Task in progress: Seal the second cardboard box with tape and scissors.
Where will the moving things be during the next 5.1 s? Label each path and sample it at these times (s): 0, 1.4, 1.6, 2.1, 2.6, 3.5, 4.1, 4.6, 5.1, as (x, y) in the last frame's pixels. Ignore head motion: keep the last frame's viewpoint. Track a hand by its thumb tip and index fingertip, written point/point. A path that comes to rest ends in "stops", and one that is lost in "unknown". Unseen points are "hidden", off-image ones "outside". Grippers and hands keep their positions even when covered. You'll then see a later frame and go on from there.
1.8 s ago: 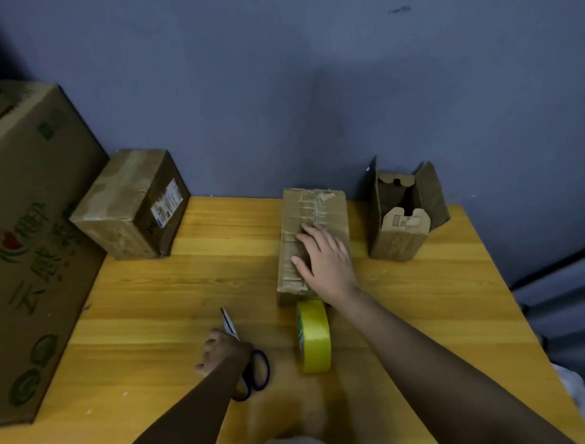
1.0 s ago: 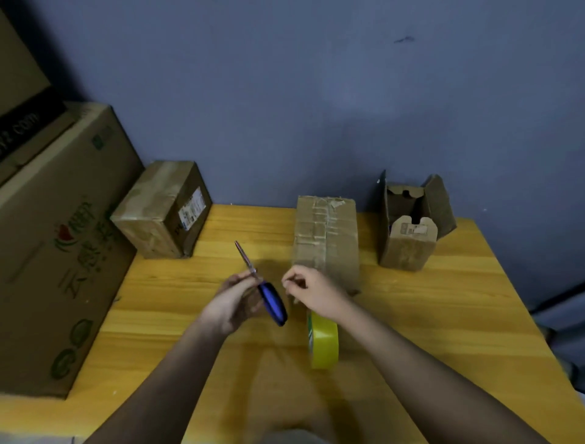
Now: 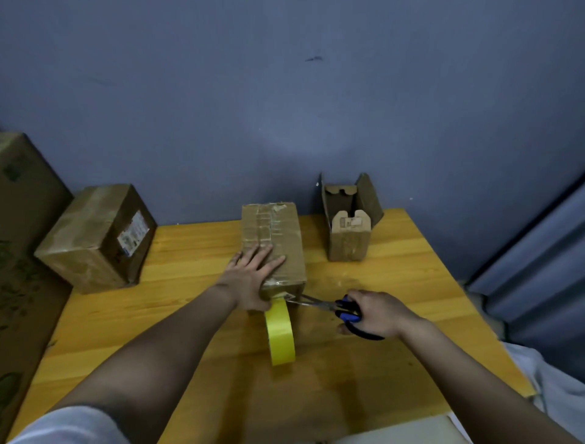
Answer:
blue-handled scissors: (335, 308) (306, 284) (305, 286) (343, 311) (340, 329) (345, 328) stops
yellow tape roll: (280, 331) (280, 331) (280, 331) (280, 331) (280, 331) (278, 331) (318, 338) (318, 346) (318, 346)
left hand: (271, 305)/(283, 251) (274, 306)/(280, 246) (273, 307)/(280, 245) (273, 307)/(280, 244) (273, 306)/(280, 246) (273, 307)/(280, 245) (269, 308)/(280, 245) (274, 278)/(279, 244) (273, 262)/(280, 244)
right hand: (335, 327)/(346, 308) (319, 291)/(322, 290) (318, 292)/(320, 290) (347, 326)/(355, 314) (341, 340)/(354, 332) (274, 325)/(281, 320) (294, 354)/(304, 324) (294, 291)/(293, 303) (272, 282)/(271, 288)

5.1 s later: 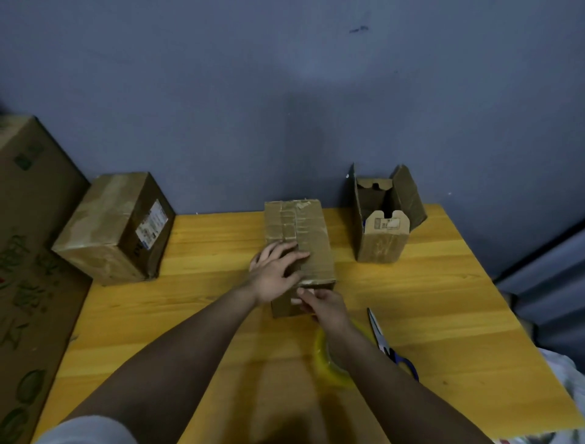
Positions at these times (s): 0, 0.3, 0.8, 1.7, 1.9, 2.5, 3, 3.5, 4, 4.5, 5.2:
left hand: (302, 270)/(310, 249) (302, 290)/(307, 249) (299, 291)/(299, 242) (286, 251)/(286, 229) (309, 244)/(297, 223) (300, 217)/(296, 203) (302, 231)/(295, 207) (296, 213)/(292, 190) (296, 216)/(291, 193) (310, 216)/(297, 190) (299, 247)/(294, 223)
right hand: (300, 291)/(299, 298) (297, 291)/(299, 299) (300, 286)/(306, 251) (288, 268)/(294, 238) (274, 269)/(282, 229) (285, 233)/(296, 210) (292, 236)/(297, 208) (298, 207)/(298, 188) (297, 213)/(296, 194) (308, 203)/(300, 196) (305, 247)/(303, 228)

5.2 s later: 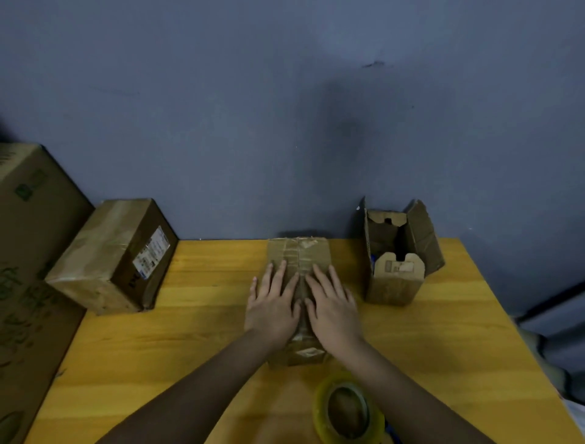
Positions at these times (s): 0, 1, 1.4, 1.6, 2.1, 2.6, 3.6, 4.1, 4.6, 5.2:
yellow tape roll: (348, 410) (348, 410) (348, 410) (348, 410) (348, 410) (346, 405) (377, 317) (332, 296) (333, 291) (327, 296)
long taped cardboard box: (300, 298) (300, 298) (286, 298) (284, 301) (286, 324) stops
left hand: (299, 292)/(295, 264) (290, 369)/(297, 308) (305, 340)/(291, 293) (323, 344)/(294, 298) (333, 428)/(347, 400) (327, 438)/(341, 419) (382, 343)/(384, 331) (332, 281)/(355, 294) (329, 301)/(340, 278) (328, 316)/(343, 282)
right hand: (305, 293)/(305, 269) (309, 345)/(305, 300) (324, 329)/(324, 289) (320, 309)/(332, 288) (363, 319)/(367, 308) (379, 389)/(371, 386) (404, 325)/(405, 287) (341, 310)/(342, 266) (339, 310)/(352, 248) (354, 276)/(346, 261)

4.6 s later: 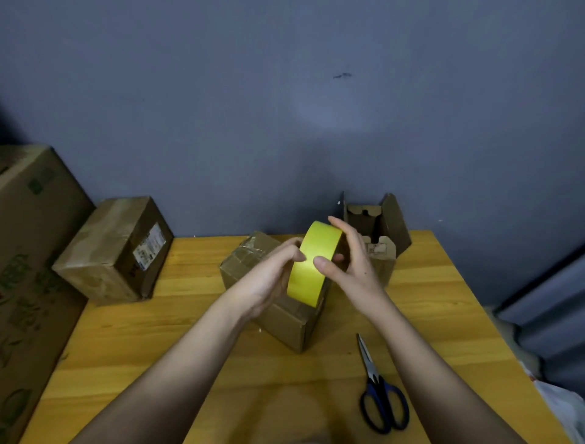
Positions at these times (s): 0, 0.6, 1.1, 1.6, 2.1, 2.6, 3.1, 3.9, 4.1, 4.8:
yellow tape roll: (314, 264) (309, 269) (310, 266) (311, 264) (308, 266) (297, 275) (290, 268) stops
left hand: (307, 256)/(319, 246) (306, 266)/(320, 247) (308, 262)/(324, 249) (318, 251)/(329, 245) (301, 250)/(321, 251) (283, 232)/(310, 257) (282, 232)/(290, 250) (282, 229)/(286, 249) (282, 227)/(288, 247) (279, 227)/(282, 249)
right hand: (315, 260)/(326, 217) (327, 238)/(323, 234) (334, 231)/(325, 232) (337, 230)/(324, 237) (332, 229)/(320, 240) (295, 256)/(297, 244) (296, 250)/(294, 244) (302, 251)/(292, 246) (292, 252)/(291, 246) (303, 252)/(291, 246)

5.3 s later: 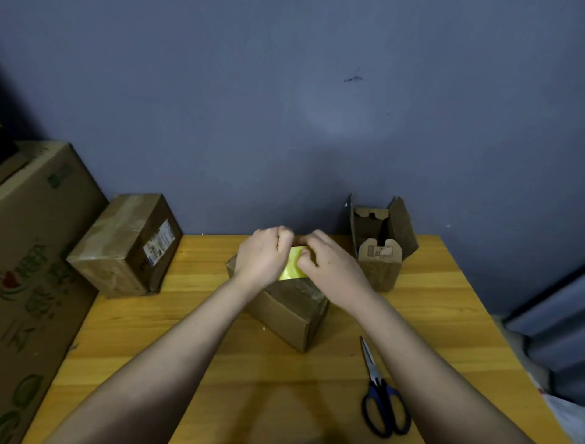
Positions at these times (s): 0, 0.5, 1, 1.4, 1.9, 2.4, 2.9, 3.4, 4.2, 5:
yellow tape roll: (294, 263) (293, 265) (292, 265) (293, 270) (299, 242) (290, 235) (290, 237) (295, 246) (306, 253) (297, 248)
left hand: (284, 227)/(289, 250) (283, 231)/(292, 247) (283, 229)/(292, 245) (284, 232)/(293, 254) (300, 224)/(294, 235) (310, 244)/(301, 216) (315, 254)/(300, 221) (315, 238)/(307, 231) (322, 245)/(307, 240) (322, 217)/(314, 235)
right hand: (303, 248)/(295, 244) (300, 247)/(294, 245) (297, 245)/(293, 244) (306, 249)/(291, 251) (318, 232)/(305, 233) (309, 226)/(313, 202) (318, 221)/(317, 222) (319, 220)/(321, 223) (325, 217)/(337, 210) (327, 195)/(348, 192)

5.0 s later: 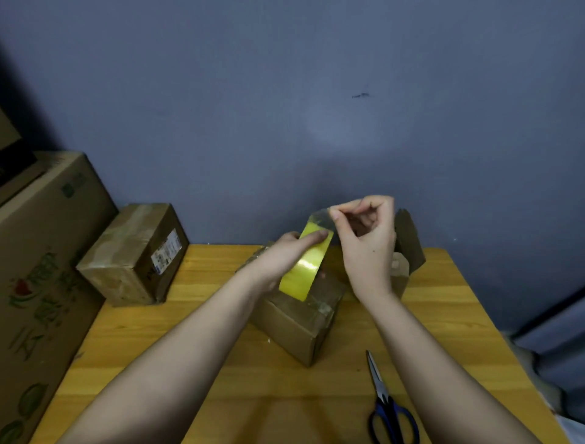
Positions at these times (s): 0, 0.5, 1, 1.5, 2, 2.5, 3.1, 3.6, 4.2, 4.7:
yellow tape roll: (306, 261) (306, 263) (269, 262) (252, 263) (272, 275) (273, 282) (272, 283) (266, 275) (243, 319) (247, 334)
left hand: (331, 231)/(322, 248) (322, 256)/(313, 250) (291, 237)/(282, 244) (282, 241)/(272, 252) (290, 266)/(276, 261) (293, 255)/(279, 266) (289, 255)/(277, 267) (276, 247)/(276, 260) (270, 281)/(251, 307) (258, 302)/(252, 313)
right hand: (337, 210)/(359, 207) (341, 202)/(361, 199) (314, 203)/(333, 206) (323, 194)/(346, 198) (315, 246)/(329, 243) (310, 256)/(320, 248) (306, 269)/(311, 269) (305, 259)/(306, 269) (305, 255)/(305, 263) (292, 277)/(297, 270)

